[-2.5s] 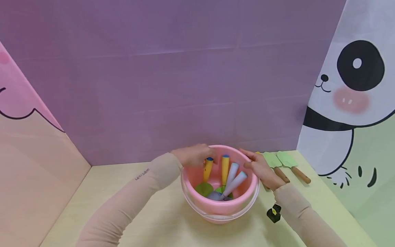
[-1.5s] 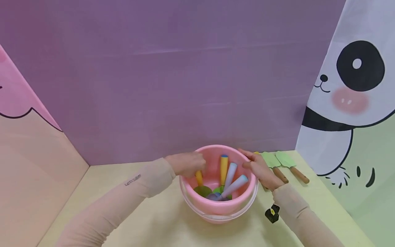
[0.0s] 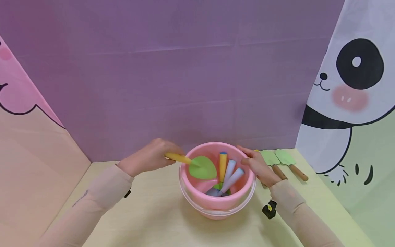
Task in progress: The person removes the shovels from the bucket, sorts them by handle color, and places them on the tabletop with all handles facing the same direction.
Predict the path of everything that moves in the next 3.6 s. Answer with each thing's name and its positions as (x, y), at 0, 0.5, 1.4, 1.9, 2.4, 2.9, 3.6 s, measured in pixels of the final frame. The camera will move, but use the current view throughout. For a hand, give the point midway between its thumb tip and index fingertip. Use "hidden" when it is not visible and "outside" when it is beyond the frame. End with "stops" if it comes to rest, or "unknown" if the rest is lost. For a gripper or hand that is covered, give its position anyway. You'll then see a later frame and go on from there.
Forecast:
green shovel with yellow handle: (191, 162) (166, 151) (106, 163) (101, 170) (101, 177) (101, 180) (104, 179)
left hand: (174, 158) (147, 157) (92, 171) (90, 177) (90, 183) (92, 185) (95, 184)

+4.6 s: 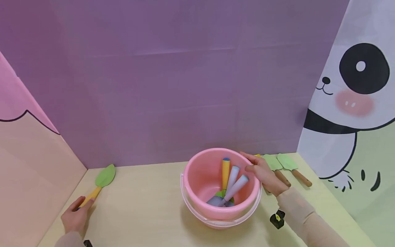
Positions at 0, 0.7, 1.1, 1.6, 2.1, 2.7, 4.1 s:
left hand: (87, 194) (91, 173) (118, 162) (175, 170) (200, 178) (214, 167) (218, 161)

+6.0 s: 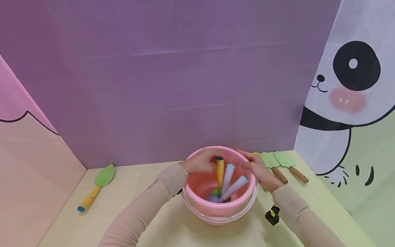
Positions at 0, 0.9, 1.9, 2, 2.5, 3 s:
green shovel with yellow handle: (220, 182) (217, 186) (209, 178) (209, 178) (209, 178) (206, 174)
left hand: (215, 163) (209, 177) (201, 169) (200, 169) (201, 173) (196, 168)

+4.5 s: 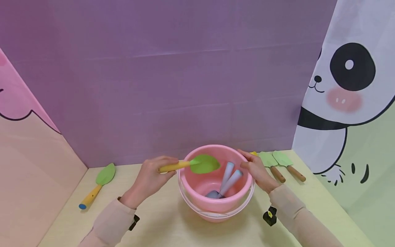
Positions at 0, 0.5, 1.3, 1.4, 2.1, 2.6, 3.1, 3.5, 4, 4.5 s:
green shovel with yellow handle: (189, 163) (184, 164) (162, 162) (158, 162) (143, 166) (131, 168) (125, 174) (123, 178) (120, 182) (120, 184)
left hand: (172, 166) (165, 170) (145, 169) (142, 170) (129, 173) (120, 174) (115, 180) (114, 183) (112, 187) (111, 190)

